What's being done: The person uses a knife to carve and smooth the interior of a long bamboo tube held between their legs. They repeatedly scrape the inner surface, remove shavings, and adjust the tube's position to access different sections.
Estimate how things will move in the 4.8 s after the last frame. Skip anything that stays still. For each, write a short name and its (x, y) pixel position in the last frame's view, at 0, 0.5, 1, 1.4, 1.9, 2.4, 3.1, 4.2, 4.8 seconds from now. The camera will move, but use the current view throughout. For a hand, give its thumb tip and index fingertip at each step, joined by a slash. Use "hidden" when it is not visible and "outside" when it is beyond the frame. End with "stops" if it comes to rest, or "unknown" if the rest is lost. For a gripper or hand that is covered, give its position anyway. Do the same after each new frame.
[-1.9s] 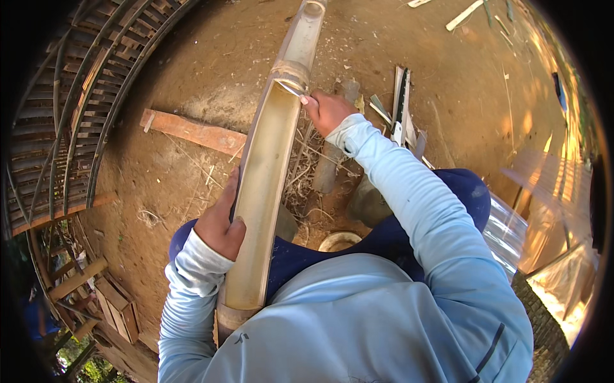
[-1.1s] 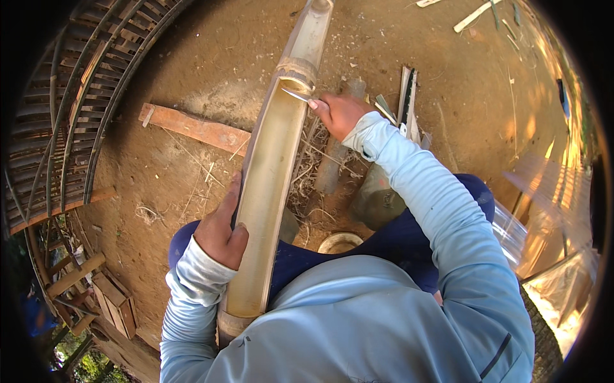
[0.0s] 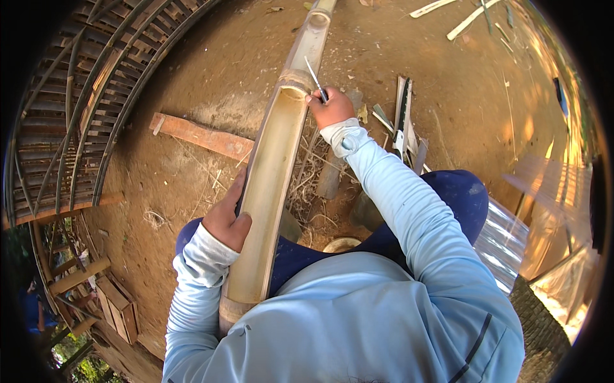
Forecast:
long bamboo tube with cut openings: (274, 155) (276, 158) (275, 154) (275, 152) (271, 152) (274, 145) (280, 142) (278, 169) (275, 165)
small carving knife: (318, 84) (309, 109) (301, 108) (301, 103) (304, 105) (307, 90) (353, 129) (345, 185) (311, 175)
left hand: (241, 215)/(241, 169) (242, 214)/(241, 169) (240, 215)/(242, 170) (237, 216)/(240, 171) (239, 213)/(240, 167) (245, 208)/(244, 167) (251, 193)/(246, 155) (264, 192)/(252, 157) (259, 183)/(261, 162)
right hand: (306, 98)/(317, 99) (317, 114)/(325, 118) (310, 111)/(320, 122) (309, 107)/(320, 118) (312, 107)/(319, 117) (304, 100)/(313, 103) (349, 135)/(351, 136) (336, 194)/(331, 201) (323, 182)/(318, 186)

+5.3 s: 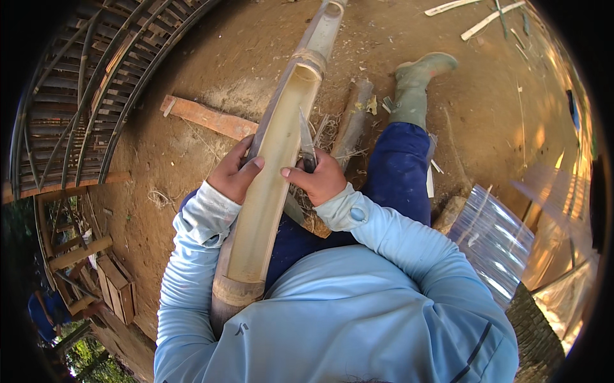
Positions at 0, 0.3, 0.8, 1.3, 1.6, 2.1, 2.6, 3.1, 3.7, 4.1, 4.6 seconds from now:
small carving knife: (308, 148) (309, 153) (308, 158) (300, 165) (298, 154) (306, 140) (302, 162) (307, 135) (301, 144) (303, 149) (308, 136)
left hand: (261, 159)/(258, 139) (266, 169)/(253, 139) (260, 140)/(279, 150) (277, 154)/(274, 147) stops
right hand: (283, 172)/(286, 147) (298, 168)/(301, 151) (317, 165)/(318, 167) (307, 174)/(316, 177) (304, 166)/(315, 170) (311, 150)/(321, 155) (308, 167)/(317, 170) (313, 152)/(321, 160) (308, 158)/(317, 164) (308, 155)/(316, 161) (312, 145)/(320, 151)

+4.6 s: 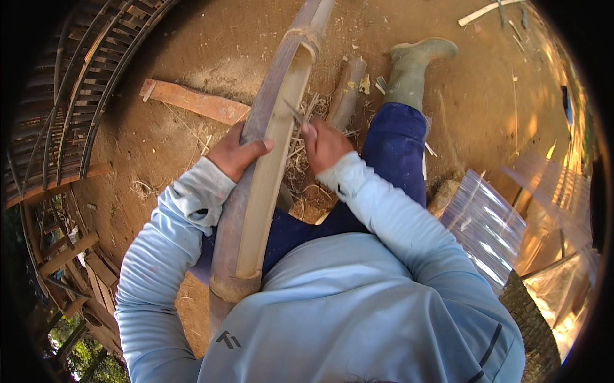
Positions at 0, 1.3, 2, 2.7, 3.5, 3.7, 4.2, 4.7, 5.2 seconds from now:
small carving knife: (299, 117) (309, 94) (313, 69) (342, 72) (357, 106) (336, 130) (303, 154) (295, 150) (297, 139)
left hand: (270, 141)/(259, 128) (269, 146)/(255, 127) (270, 147)/(255, 129) (274, 141)/(260, 126) (271, 140)/(263, 128) (278, 142)/(261, 122) (282, 144)/(263, 126) (276, 152)/(257, 124) (279, 151)/(257, 123)
right hand: (304, 127)/(312, 133) (311, 100)/(319, 111) (321, 75)/(324, 90) (338, 82)/(330, 91) (356, 113)/(357, 121) (345, 141)/(344, 147) (309, 161)/(323, 165) (303, 156)/(319, 163) (301, 143)/(317, 154)

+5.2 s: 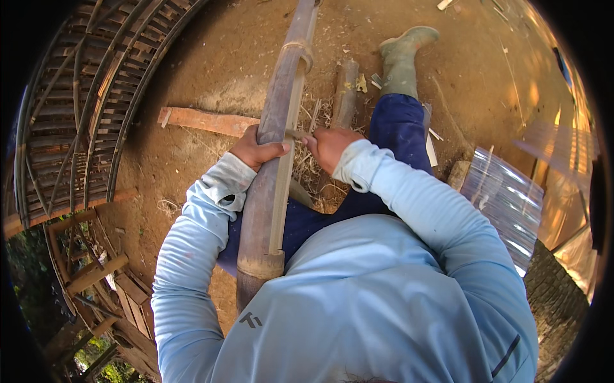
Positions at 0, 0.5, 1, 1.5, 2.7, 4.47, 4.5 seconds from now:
small carving knife: (301, 135) (300, 145) (303, 124) (301, 123) (304, 119) (326, 76) (326, 78)
left hand: (286, 146)/(266, 128) (288, 147)/(269, 129) (286, 148)/(268, 130) (287, 151)/(266, 131) (285, 147)/(266, 131) (294, 161)/(267, 134) (294, 162)/(267, 135)
right hand: (305, 137)/(322, 146) (304, 149)/(322, 159) (307, 129)/(323, 138) (306, 122)/(320, 130) (312, 121)/(321, 132) (333, 81)/(339, 79) (333, 81)/(339, 79)

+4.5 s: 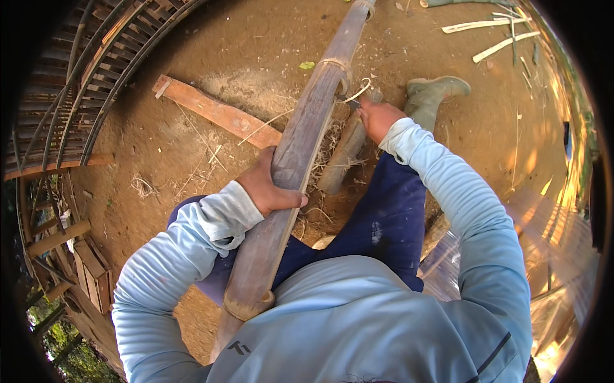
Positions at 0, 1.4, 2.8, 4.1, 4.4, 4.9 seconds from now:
small carving knife: (354, 104) (377, 110) (313, 174) (319, 157) (312, 174) (312, 172)
left hand: (304, 199)/(277, 151) (306, 194)/(280, 147) (302, 181)/(280, 140) (307, 192)/(278, 133) unknown
right hand: (361, 111)/(366, 110) (362, 112)/(360, 120) (323, 182)/(328, 186) (323, 164)/(334, 179) (318, 182)/(328, 195) (319, 182)/(330, 191)

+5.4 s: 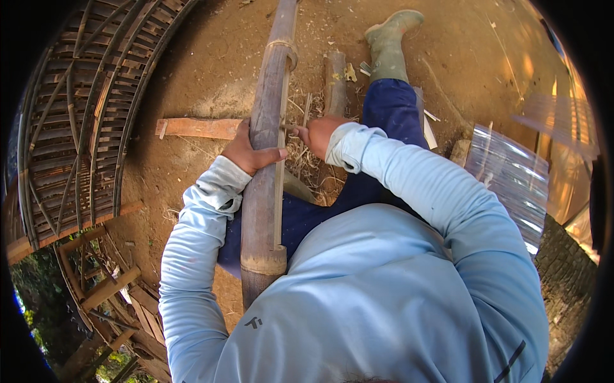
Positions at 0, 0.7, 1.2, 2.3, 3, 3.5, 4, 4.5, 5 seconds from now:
small carving knife: (291, 127) (293, 136) (292, 120) (293, 74) (287, 139) (287, 140) (289, 136) (288, 108) (294, 73)
right hand: (296, 131)/(316, 141) (296, 140)/(313, 145) (295, 123)/(310, 127) (295, 77)/(309, 90) (295, 143)/(312, 150) (294, 143)/(310, 151) (297, 139)/(316, 144) (293, 108)/(313, 116) (295, 74)/(315, 85)

